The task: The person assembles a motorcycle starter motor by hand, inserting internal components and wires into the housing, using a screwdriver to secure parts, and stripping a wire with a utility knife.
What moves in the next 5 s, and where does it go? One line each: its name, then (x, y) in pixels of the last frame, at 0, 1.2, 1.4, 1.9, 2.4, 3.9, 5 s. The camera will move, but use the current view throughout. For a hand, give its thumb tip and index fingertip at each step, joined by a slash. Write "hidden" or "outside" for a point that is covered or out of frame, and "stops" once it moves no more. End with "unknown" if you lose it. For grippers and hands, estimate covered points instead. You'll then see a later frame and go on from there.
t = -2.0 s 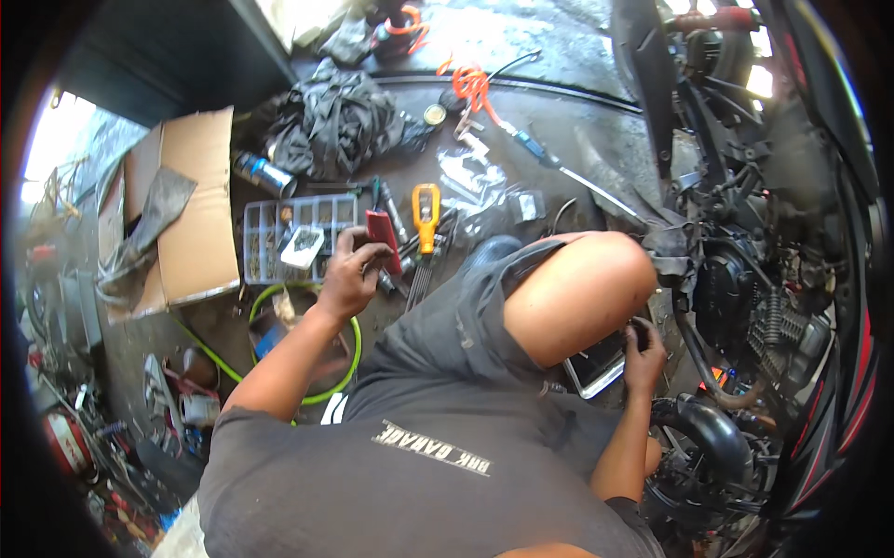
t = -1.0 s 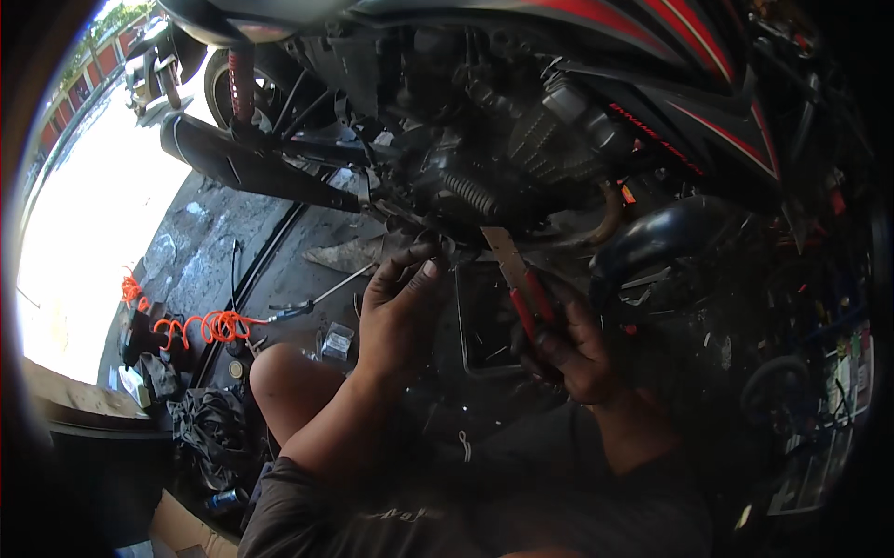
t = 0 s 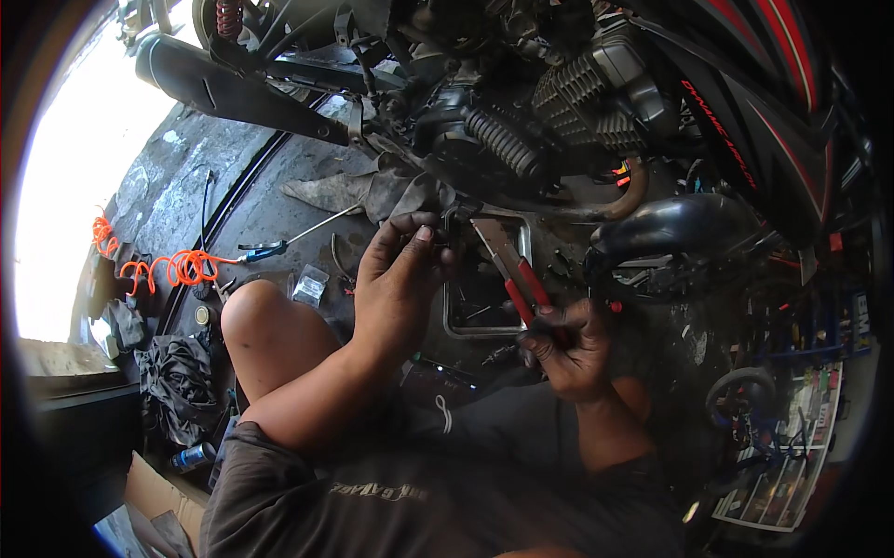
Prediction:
red utility knife: (522, 285) (539, 292) (540, 301) (548, 299) (541, 298) (530, 297) (520, 311)
small carbon brush with wire and ring terminal: (441, 237) (446, 233) (455, 239) (464, 245) (470, 252) (463, 274) hidden
left hand: (428, 231)/(435, 220) (434, 239)/(441, 217) (443, 247)/(450, 229) (450, 256)/(447, 236) (460, 265)/(457, 249) (448, 282)/(450, 268) (442, 294)/(447, 279)
right hand: (521, 337)/(538, 317) (538, 339)/(556, 317) (540, 336)/(563, 302) (556, 329)/(564, 289) (554, 331)/(556, 294) (559, 321)/(547, 288) (543, 334)/(532, 294)

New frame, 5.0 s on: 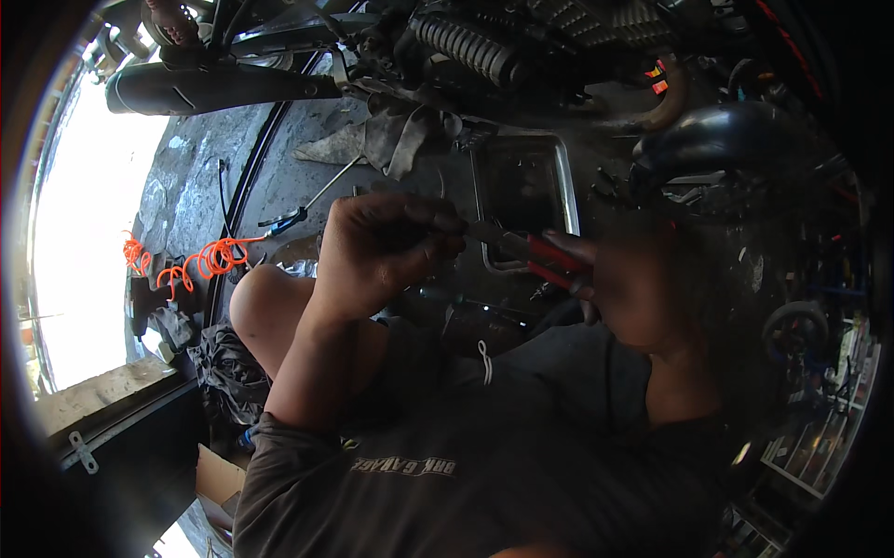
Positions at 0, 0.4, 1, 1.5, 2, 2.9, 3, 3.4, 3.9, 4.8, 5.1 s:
red utility knife: (545, 257) (545, 253) (563, 188) (558, 200) (551, 189) (563, 188) (562, 186) (569, 186) (617, 251) (553, 277) (552, 277)
small carbon brush with wire and ring terminal: hidden hidden hidden hidden hidden hidden hidden hidden (400, 240) (444, 252) (444, 258)
left hand: (447, 247)/(449, 228) (450, 239)/(449, 223) (590, 505)/(654, 407) (632, 525)/(699, 407) unknown
right hand: (577, 283)/(557, 235) (559, 280)/(545, 233) (579, 223)/(577, 177) (568, 234)/(569, 189) (564, 221)/(562, 177) (573, 216)/(571, 172) (572, 216)/(569, 171) (579, 215)/(576, 173) (612, 273)/(629, 211) (576, 292)/(544, 284) (585, 291)/(549, 280)

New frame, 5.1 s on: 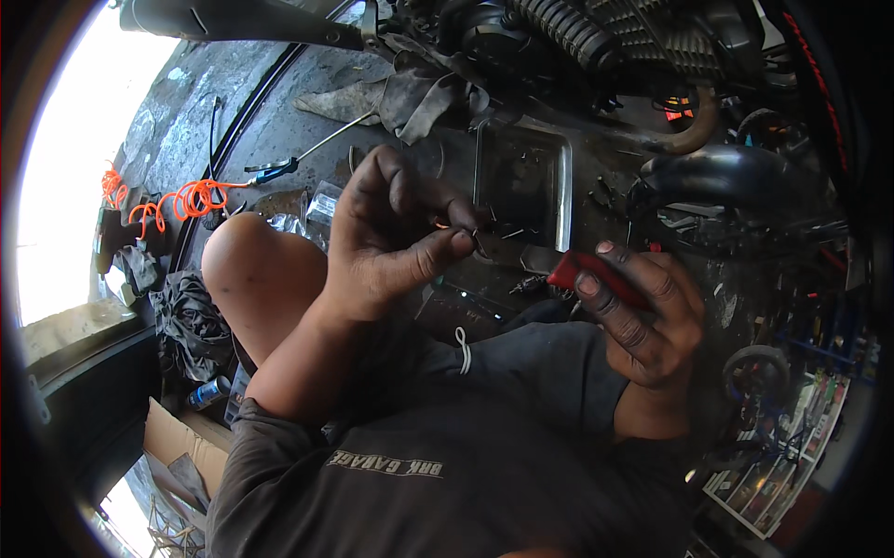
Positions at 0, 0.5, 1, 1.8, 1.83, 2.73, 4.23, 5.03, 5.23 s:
red utility knife: (573, 273) (546, 294) (546, 277) (535, 294) (536, 294) (537, 279) (527, 292) (529, 281) (529, 297)
small carbon brush with wire and ring terminal: (468, 232) (440, 239) (433, 254) (438, 254) (440, 253) (433, 258) (430, 263) (436, 262) (439, 262)
left hand: (459, 239)/(397, 197) (441, 250)/(392, 215) (451, 274)/(412, 226) (438, 267)/(405, 217) (437, 266)/(406, 218) (434, 272)/(411, 224) (434, 276)/(400, 220) (431, 266)/(410, 219) (430, 267)/(414, 225)
right hand: (598, 294)/(578, 276) (567, 327)/(548, 271) (574, 297)/(547, 286) (558, 323)/(543, 271) (558, 324)/(542, 271) (568, 302)/(535, 285) (543, 320)/(526, 281) (562, 303)/(524, 279) (542, 323)/(524, 280)

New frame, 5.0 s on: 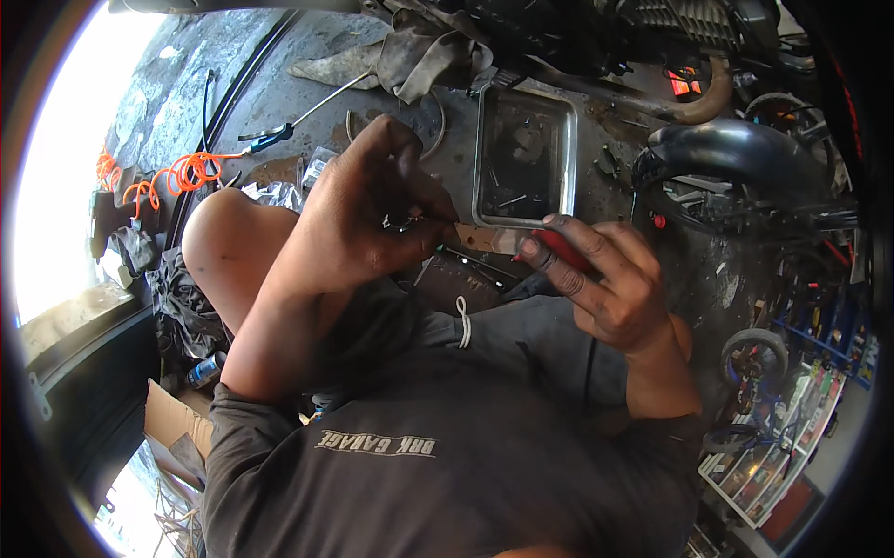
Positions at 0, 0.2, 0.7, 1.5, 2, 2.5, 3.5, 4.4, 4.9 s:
red utility knife: (538, 244) (538, 261) (535, 264) (538, 261) (609, 234) (604, 227) (639, 225) (583, 250) (628, 238)
small carbon brush with wire and ring terminal: (439, 220) (442, 221) (445, 224) (449, 229) (455, 185) (437, 193) (542, 249) (541, 231) (530, 247)
left hand: (434, 225)/(411, 175) (433, 227)/(416, 181) (445, 219)/(431, 184) (447, 238)/(425, 176) (441, 198)/(398, 134) (445, 203)/(415, 149) (535, 266)/(518, 208) (537, 242)/(542, 221) (510, 249)/(522, 231)
right hand: (571, 269)/(533, 241) (551, 289)/(533, 242) (551, 291)/(525, 244) (556, 280)/(541, 240) (630, 240)/(603, 189) (623, 238)/(601, 183) (567, 290)/(578, 241) (549, 252)/(566, 232) (554, 262)/(582, 213)

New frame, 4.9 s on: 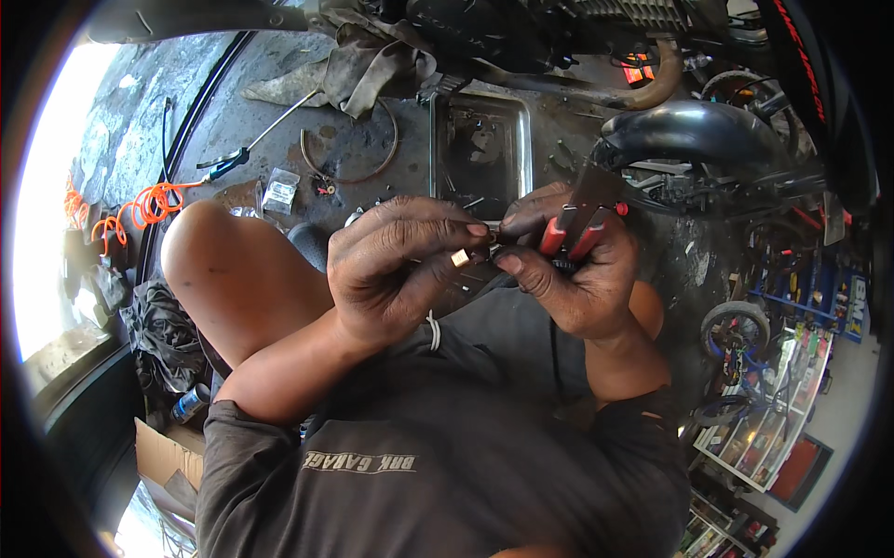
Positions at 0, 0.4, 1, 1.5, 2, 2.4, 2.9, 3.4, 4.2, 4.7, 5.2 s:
red utility knife: (576, 227) (581, 225) (542, 231) (521, 223) (506, 207) (502, 206) (491, 220) (502, 217) (508, 226) (525, 219) (533, 218)
small carbon brush with wire and ring terminal: (476, 248) (479, 249) (493, 240) (429, 186) (418, 195) (416, 195) (408, 179) (415, 191) (423, 190) (394, 153) (406, 165)
left hand: (459, 253)/(466, 233) (468, 256)/(445, 221) (484, 255)/(482, 226) (404, 183)/(411, 165) (397, 186)/(399, 171) (389, 188)/(393, 171) (396, 184)/(398, 167) (400, 191)/(408, 188) (411, 192)/(418, 182) (390, 173)/(371, 153) (394, 164)/(395, 145)
right hand: (502, 260)/(526, 209) (508, 257)/(530, 203) (512, 235)/(517, 216) (516, 251)/(529, 198) (516, 238)/(514, 198) (519, 233)/(512, 201) (503, 250)/(501, 212) (525, 243)/(520, 208) (517, 247)/(516, 205) (525, 244)/(530, 198) (530, 242)/(537, 199)

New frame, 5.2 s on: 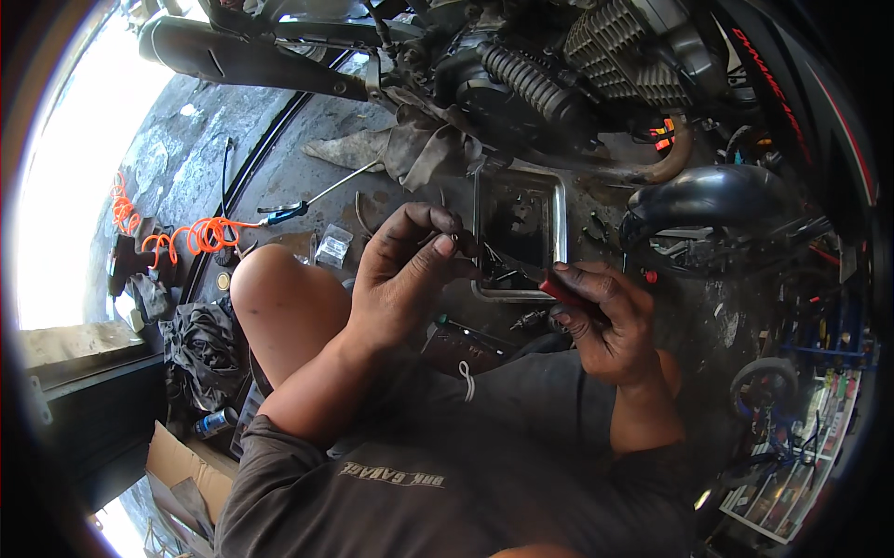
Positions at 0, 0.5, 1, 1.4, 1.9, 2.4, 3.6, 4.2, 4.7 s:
red utility knife: (557, 287) (543, 283) (541, 285) (525, 304) (533, 304) (533, 294) (546, 290) (527, 306) (525, 308)
small carbon brush with wire and ring terminal: (460, 241) (470, 249) (473, 261) (468, 264) (471, 267) (484, 269) (470, 280) (469, 275) (474, 271)
left hand: (450, 240)/(451, 225) (455, 239)/(467, 235) (463, 260)/(467, 249) (459, 262)/(464, 256) (463, 265)/(470, 261) (464, 266)/(468, 261) (453, 285)/(463, 272) (453, 278)/(460, 270) (451, 274)/(462, 264)
right hand: (555, 307)/(561, 272) (558, 307)/(554, 267) (557, 306)/(552, 268) (535, 331)/(525, 298) (540, 318)/(536, 289) (542, 310)/(535, 280) (554, 304)/(542, 301) (536, 316)/(525, 283) (533, 322)/(524, 284)

